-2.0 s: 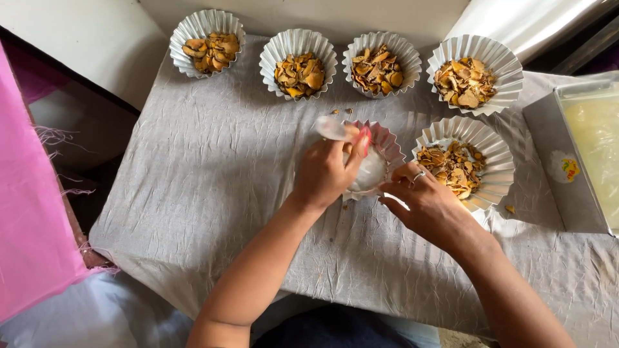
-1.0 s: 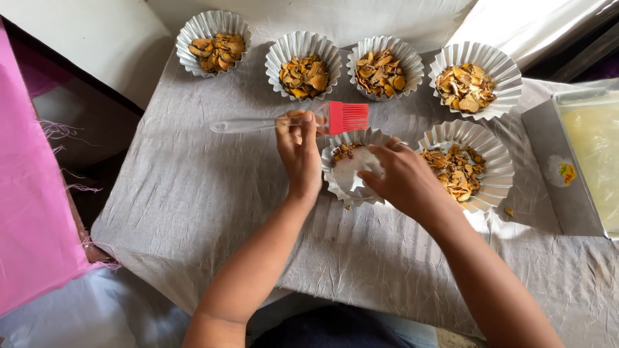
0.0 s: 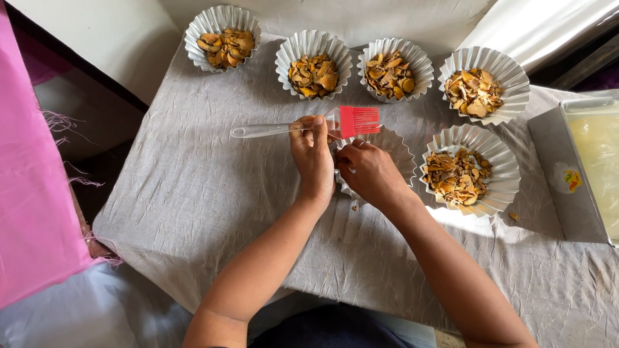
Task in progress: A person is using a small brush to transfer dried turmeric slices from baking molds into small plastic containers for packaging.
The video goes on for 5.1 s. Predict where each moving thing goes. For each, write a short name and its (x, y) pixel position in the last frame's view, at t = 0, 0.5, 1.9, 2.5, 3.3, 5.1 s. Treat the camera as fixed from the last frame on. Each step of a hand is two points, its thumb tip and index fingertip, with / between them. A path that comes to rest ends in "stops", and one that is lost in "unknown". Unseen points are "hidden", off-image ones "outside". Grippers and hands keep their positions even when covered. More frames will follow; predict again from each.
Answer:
red silicone brush with clear handle: (306, 127) (305, 116) (250, 77) (310, 53) (316, 52) (316, 52)
fluted metal baking mold: (374, 164) (374, 164) (374, 164) (374, 164) (374, 156) (116, 328)
left hand: (322, 115)/(317, 117) (321, 110)/(315, 110) (286, 72)/(287, 66) (325, 48)/(325, 62) (339, 143)/(331, 139) (39, 342)/(31, 317)
right hand: (340, 164)/(341, 159) (383, 150)/(383, 143) (437, 188)/(438, 170) (464, 184)/(465, 169) (516, 160)/(521, 153) (511, 218)/(510, 215)

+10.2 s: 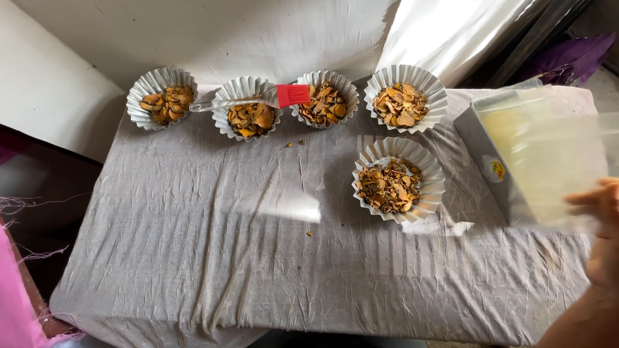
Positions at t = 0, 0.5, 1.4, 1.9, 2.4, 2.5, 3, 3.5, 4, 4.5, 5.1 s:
fluted metal baking mold: (399, 180) (399, 180) (399, 180) (399, 180) (381, 184) (357, 185) (307, 177) stops
small clear plastic zip bag: (563, 164) (553, 175) (533, 144) (533, 155) (534, 167) (498, 188) (366, 193) (351, 186) (356, 187) (375, 172) (364, 177)
bunch of dried turmeric slices: (389, 186) (389, 186) (389, 186) (389, 186) (371, 190) (346, 193) (271, 193) (271, 193) (271, 193) (271, 193) (305, 182)
right hand: (605, 190)/(594, 179) (598, 198)/(585, 200) (547, 129)/(552, 116) unknown

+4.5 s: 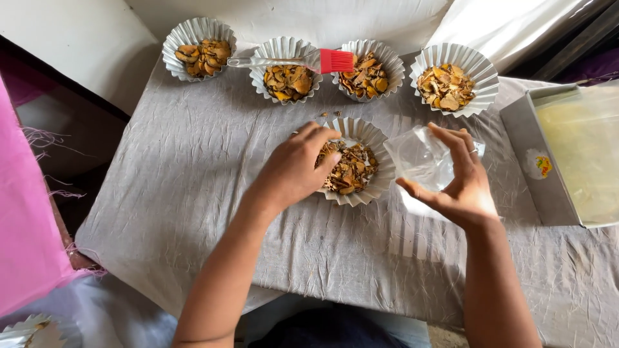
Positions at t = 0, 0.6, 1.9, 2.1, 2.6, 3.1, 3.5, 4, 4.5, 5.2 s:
small clear plastic zip bag: (426, 160) (411, 164) (403, 166) (404, 164) (404, 164) (416, 160) (430, 154) (418, 166) (417, 165) (411, 167)
bunch of dried turmeric slices: (348, 168) (356, 161) (363, 143) (363, 143) (369, 148) (369, 160) (369, 160) (365, 165) (354, 157) (363, 154)
left hand: (337, 159)/(342, 141) (338, 174)/(349, 145) (376, 159)/(378, 122) (375, 157)/(380, 121) (380, 150)/(385, 130) (365, 128)/(378, 115) (354, 178)/(372, 147) (343, 172)/(362, 154) (352, 154)/(357, 149) (372, 160)/(376, 142)
right hand: (401, 189)/(432, 131) (386, 196)/(407, 138) (368, 189)/(402, 136) (369, 188)/(402, 135) (368, 188)/(403, 135) (384, 186)/(437, 122) (402, 183)/(448, 122) (392, 192)/(425, 132) (388, 190)/(420, 135) (377, 195)/(403, 135)

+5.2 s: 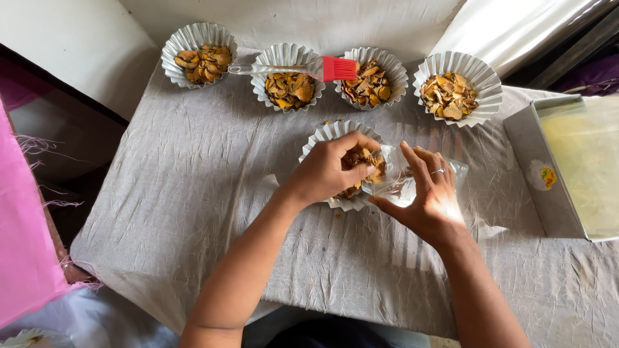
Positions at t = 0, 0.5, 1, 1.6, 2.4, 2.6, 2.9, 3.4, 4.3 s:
small clear plastic zip bag: (409, 176) (408, 177) (407, 178) (449, 174) (422, 182) (423, 183) (422, 184) (411, 182) (411, 182)
bunch of dried turmeric slices: (362, 164) (365, 166) (377, 166) (353, 168) (373, 183) (367, 184) (363, 184) (364, 176) (389, 176)
left hand: (371, 170)/(375, 152) (360, 184)/(379, 139) (374, 168)/(390, 152) (359, 153)/(364, 139) (375, 207)/(372, 173) (374, 205)/(370, 165) (354, 184)/(368, 173) (376, 187)/(381, 168) (384, 171)/(397, 147)
right hand: (375, 203)/(402, 144) (375, 201)/(402, 146) (375, 204)/(404, 146) (424, 210)/(472, 129) (407, 207)/(429, 142) (408, 207)/(428, 148) (400, 206)/(415, 145) (389, 209)/(404, 143) (380, 199)/(407, 142)

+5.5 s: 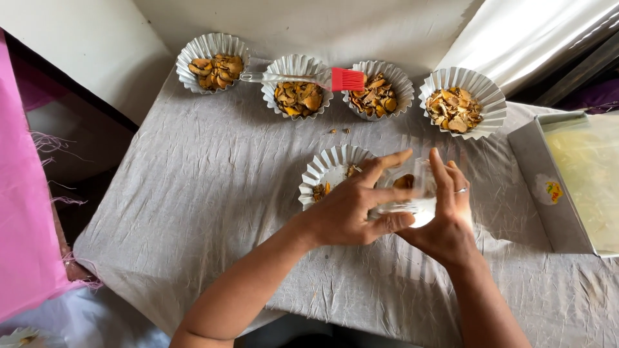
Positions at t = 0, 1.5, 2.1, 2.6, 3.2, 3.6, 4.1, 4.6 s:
fluted metal baking mold: (344, 189) (344, 189) (344, 189) (344, 189) (344, 189) (344, 189) (350, 187) (362, 187)
small clear plastic zip bag: (411, 191) (407, 198) (394, 204) (395, 202) (418, 188) (446, 188) (452, 180) (429, 188)
bunch of dried turmeric slices: (404, 183) (409, 198) (398, 204) (398, 205) (415, 187) (440, 189) (445, 179) (431, 188)
left hand: (408, 216)/(419, 192) (330, 196)/(340, 194) (364, 207)/(368, 179) (354, 198)/(382, 174) (387, 204)/(400, 175) (364, 187)/(363, 184) (379, 244)/(364, 224) (381, 207)/(390, 188)
right hand: (390, 208)/(437, 152) (392, 222)/(414, 163) (374, 232)/(396, 171) (374, 226)/(401, 167) (386, 219)/(460, 157) (401, 213)/(470, 159) (414, 201)/(474, 156) (413, 211)/(448, 153)

